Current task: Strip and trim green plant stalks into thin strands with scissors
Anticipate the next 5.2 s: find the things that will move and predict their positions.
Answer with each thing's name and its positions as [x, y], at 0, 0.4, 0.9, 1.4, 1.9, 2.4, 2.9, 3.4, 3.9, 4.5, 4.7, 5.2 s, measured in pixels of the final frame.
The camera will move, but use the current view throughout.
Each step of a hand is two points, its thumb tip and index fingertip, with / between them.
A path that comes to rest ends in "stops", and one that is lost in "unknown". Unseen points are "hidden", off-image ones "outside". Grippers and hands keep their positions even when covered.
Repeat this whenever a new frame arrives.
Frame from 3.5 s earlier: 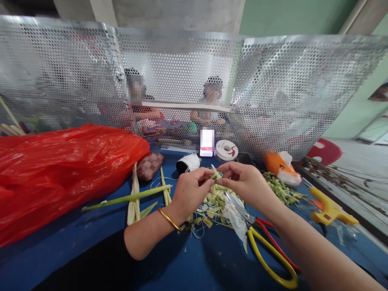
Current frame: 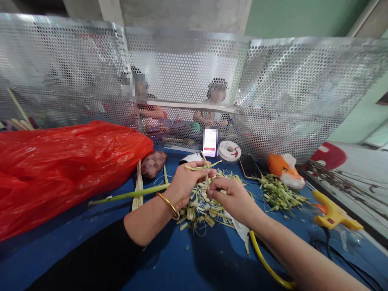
woven pale green leaf strip: [206, 167] [204, 165] [212, 169] [212, 169] [216, 182] [218, 189] [219, 189] [215, 177] [215, 185] [218, 190] [218, 179] [215, 170]
left hand: [213, 170]/[211, 164] [210, 168]/[209, 162] [219, 176]/[217, 171] [215, 169]/[214, 174] [220, 179]/[221, 187] [226, 192]/[225, 201] [228, 199]/[222, 212] [219, 175]/[219, 184] [220, 178]/[219, 186] [224, 189]/[223, 197] [219, 177]/[220, 183] [217, 172]/[221, 167]
right hand: [209, 191]/[215, 201] [210, 186]/[215, 196] [216, 175]/[219, 186] [220, 180]/[229, 192] [224, 168]/[223, 175] [216, 179]/[220, 181] [217, 177]/[222, 182] [224, 165]/[222, 169] [217, 174]/[218, 176] [218, 172]/[224, 182] [224, 166]/[222, 171] [207, 180]/[207, 190]

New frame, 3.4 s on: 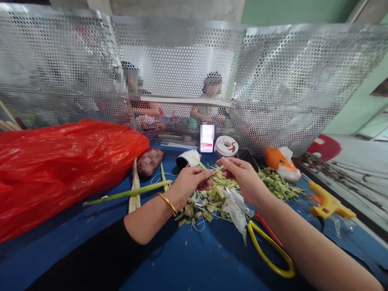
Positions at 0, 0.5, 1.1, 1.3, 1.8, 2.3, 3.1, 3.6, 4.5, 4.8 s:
woven pale green leaf strip: [212, 173] [212, 181] [215, 186] [215, 174] [211, 166] [211, 166] [208, 164] [209, 168] [215, 180] [214, 182]
left hand: [216, 171]/[216, 179] [217, 173]/[215, 182] [221, 184]/[220, 192] [215, 172]/[216, 179] [213, 168]/[218, 162] [214, 171]/[219, 166] [210, 168]/[214, 162] [213, 165]/[215, 170] [223, 190]/[216, 202] [223, 194]/[219, 203]
right hand: [220, 160]/[219, 165] [214, 170]/[215, 172] [215, 168]/[221, 177] [220, 162]/[219, 166] [204, 176]/[203, 186] [204, 179]/[204, 182] [212, 168]/[212, 175] [214, 173]/[222, 190] [214, 173]/[219, 180] [214, 174]/[217, 181]

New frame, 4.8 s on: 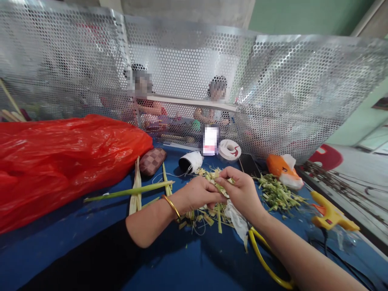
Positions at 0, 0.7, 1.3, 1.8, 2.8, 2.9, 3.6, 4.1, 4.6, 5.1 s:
woven pale green leaf strip: [218, 185] [213, 175] [212, 172] [215, 171] [212, 178] [212, 176] [218, 170] [221, 174] [218, 176] [217, 171]
left hand: [227, 198]/[223, 208] [217, 172]/[217, 175] [214, 171]/[213, 174] [216, 172]/[215, 176] [218, 185]/[218, 187] [218, 181]/[218, 181] [217, 170]/[222, 172] [220, 177]/[224, 177] [218, 174]/[224, 177] [218, 172]/[220, 169]
right hand: [218, 177]/[221, 184] [214, 178]/[217, 185] [218, 178]/[221, 187] [215, 177]/[213, 183] [219, 182]/[215, 186] [218, 184]/[212, 187] [220, 183]/[209, 178] [210, 193]/[204, 190] [222, 175]/[221, 178] [224, 173]/[223, 176]

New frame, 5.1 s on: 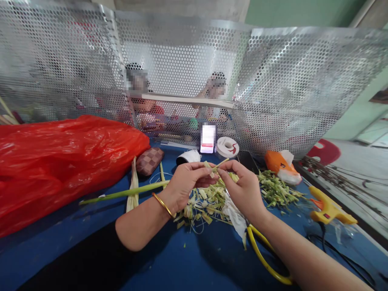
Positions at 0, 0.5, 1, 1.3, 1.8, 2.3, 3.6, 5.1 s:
left hand: [214, 170]/[217, 168] [207, 170]/[208, 169] [209, 177]/[210, 174] [210, 176]/[209, 176] [213, 177]/[214, 180] [216, 176]/[220, 172] [208, 167]/[207, 164] [214, 176]/[211, 171]
right hand: [221, 171]/[219, 174] [221, 173]/[211, 168] [218, 182]/[212, 182] [218, 180]/[210, 180] [218, 174]/[218, 179] [220, 174]/[219, 177] [219, 172]/[215, 169] [216, 173]/[220, 181]

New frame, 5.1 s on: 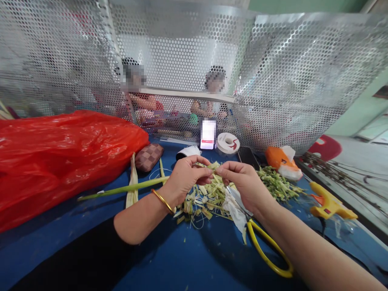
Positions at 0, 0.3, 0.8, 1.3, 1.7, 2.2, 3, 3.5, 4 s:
woven pale green leaf strip: [213, 169] [213, 169] [214, 166] [217, 178] [218, 178] [217, 187] [217, 179] [207, 158] [209, 160]
left hand: [214, 171]/[211, 166] [214, 172]/[211, 167] [214, 171]/[211, 166] [216, 185]/[215, 180] [219, 186]/[218, 183] [226, 196]/[221, 205] [221, 181]/[221, 188] [212, 162]/[216, 158] [216, 166]/[220, 164]
right hand: [216, 169]/[220, 176] [216, 168]/[219, 177] [217, 167]/[216, 164] [217, 169]/[221, 177] [216, 167]/[219, 176] [211, 174]/[215, 182] [216, 165]/[219, 173] [210, 169]/[210, 181] [211, 172]/[213, 183]

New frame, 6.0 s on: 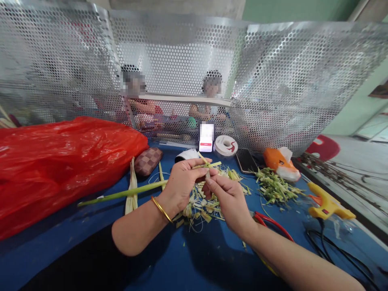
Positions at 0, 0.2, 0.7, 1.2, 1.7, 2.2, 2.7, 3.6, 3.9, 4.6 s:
woven pale green leaf strip: [207, 167] [207, 167] [207, 168] [212, 170] [210, 170] [209, 170] [213, 180] [216, 182] [210, 173] [207, 170]
left hand: [212, 170]/[213, 162] [210, 170]/[211, 164] [209, 171]/[209, 164] [214, 172]/[212, 174] [215, 175]/[208, 182] [212, 168]/[208, 177] [219, 181]/[216, 192] [221, 183]/[218, 196] [212, 165]/[212, 181] [211, 168]/[214, 169]
right hand: [207, 178]/[207, 195] [206, 180]/[207, 197] [212, 173]/[214, 185] [212, 175]/[215, 186] [211, 178]/[216, 190] [211, 180]/[218, 192] [218, 169]/[217, 175] [217, 167]/[217, 173] [217, 167]/[218, 174] [226, 165]/[223, 167]

